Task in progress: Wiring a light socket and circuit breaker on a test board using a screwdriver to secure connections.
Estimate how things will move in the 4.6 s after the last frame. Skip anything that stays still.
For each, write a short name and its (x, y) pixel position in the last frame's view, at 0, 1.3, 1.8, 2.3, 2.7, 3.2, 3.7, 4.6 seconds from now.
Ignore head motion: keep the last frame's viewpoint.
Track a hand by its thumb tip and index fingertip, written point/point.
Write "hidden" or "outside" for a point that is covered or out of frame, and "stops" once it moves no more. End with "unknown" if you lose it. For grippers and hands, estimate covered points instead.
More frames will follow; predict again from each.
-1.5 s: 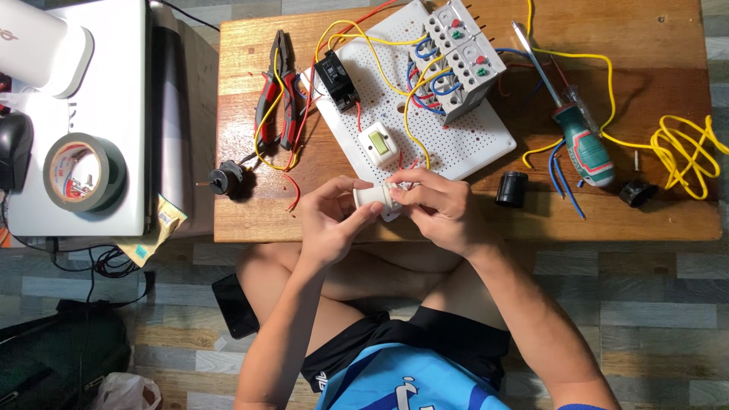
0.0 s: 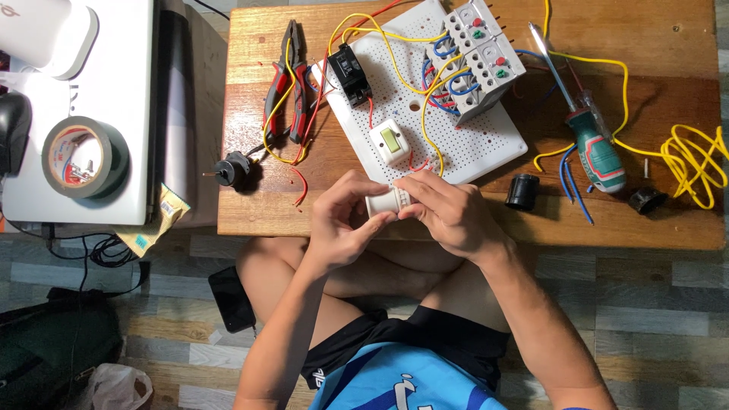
left hand: (399, 214)/(390, 188) (395, 213)/(389, 184) (389, 200)/(382, 180) (392, 207)/(384, 181) stops

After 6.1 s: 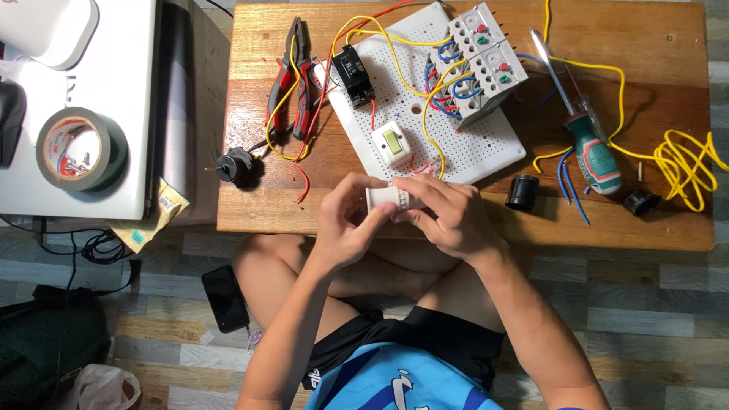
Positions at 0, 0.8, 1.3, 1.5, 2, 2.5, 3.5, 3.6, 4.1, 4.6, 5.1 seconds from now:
white light socket: (385, 198) (398, 201) (401, 202) (403, 204) (402, 205) (396, 205) (460, 212) stops
white perforated test board with mounted components: (419, 107) (419, 107) (419, 107) (419, 107) (419, 107) (419, 107) (434, 97) (436, 98) (446, 109) (435, 123) (428, 123)
long red wire: (331, 52) (331, 52) (331, 52) (331, 52) (331, 52) (331, 52) (331, 52) (331, 52) (314, 43) (310, 50) (317, 36)
left hand: (396, 206)/(388, 184) (398, 211)/(388, 188) (395, 210)/(387, 189) (396, 213)/(389, 193) (396, 215)/(388, 196) (402, 222)/(387, 199) (383, 213)/(359, 182) (338, 171)/(310, 149) (294, 138)/(287, 136) (295, 134)/(286, 141) (290, 132)/(284, 138)
right hand: (399, 210)/(393, 183) (400, 210)/(391, 184) (391, 212)/(390, 184) (390, 213)/(389, 185) (389, 214)/(389, 185) (452, 126)/(531, 55) (504, 70)/(525, 17) (508, 74)/(530, 12) (521, 83)/(530, 15) (505, 85)/(507, 26) (653, 128)/(702, 58)

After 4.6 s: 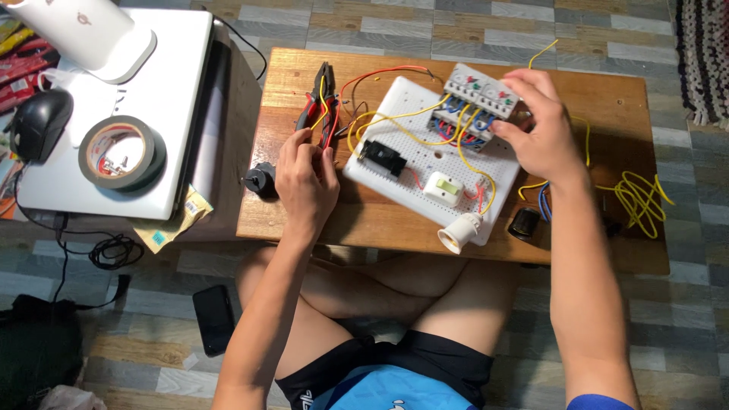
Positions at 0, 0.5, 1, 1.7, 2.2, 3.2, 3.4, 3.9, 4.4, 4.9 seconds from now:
white perforated test board with mounted components: (437, 156) (469, 156) stops
long red wire: (343, 91) (357, 80) (300, 63) (446, 252) (375, 258) (356, 206) (354, 206) (315, 131) (334, 153) (331, 120)
long blue wire: (533, 95) (533, 95) (533, 95) (533, 95) (533, 95) (559, 75) (579, 67) (624, 73) (587, 146) (475, 238)
left hand: (328, 152)/(320, 156) (325, 148)/(321, 152) (282, 155)/(275, 160) (402, 325)/(407, 303) (373, 263)/(383, 257) (360, 211)/(367, 215) (356, 210)/(365, 214) (317, 104)/(330, 113) (345, 77)/(342, 68) (462, 196)/(461, 202)
right hand: (496, 126)/(498, 84) (603, 158)/(627, 111) (624, 261)/(638, 270) (437, 294)/(421, 267) (416, 325)/(406, 308) (552, 47)/(543, 51) (577, 40)/(574, 37) (614, 45)/(613, 39) (568, 116)/(574, 106) (451, 216)/(455, 197)

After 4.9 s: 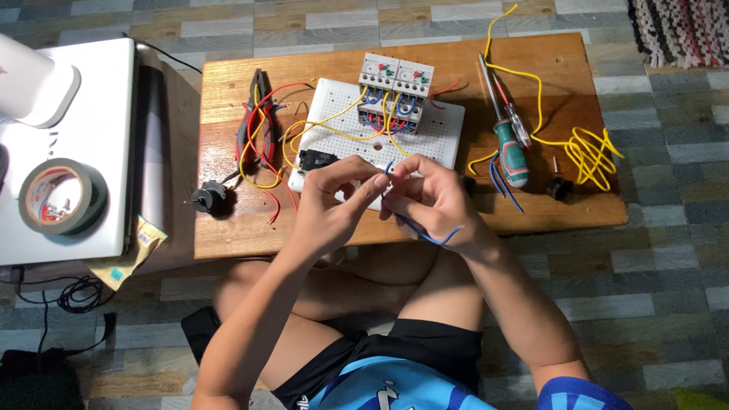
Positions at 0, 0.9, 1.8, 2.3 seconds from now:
long blue wire: (404, 222) (427, 175) (413, 190) (415, 190)
green-handled screwdriver: (505, 134) (512, 127) (505, 17) hidden
left hand: (388, 181)/(389, 187) (416, 121)/(415, 125) (416, 133)/(410, 134) (419, 136)/(414, 138)
right hand: (391, 202)/(392, 182) (508, 154)/(534, 143) outside unknown

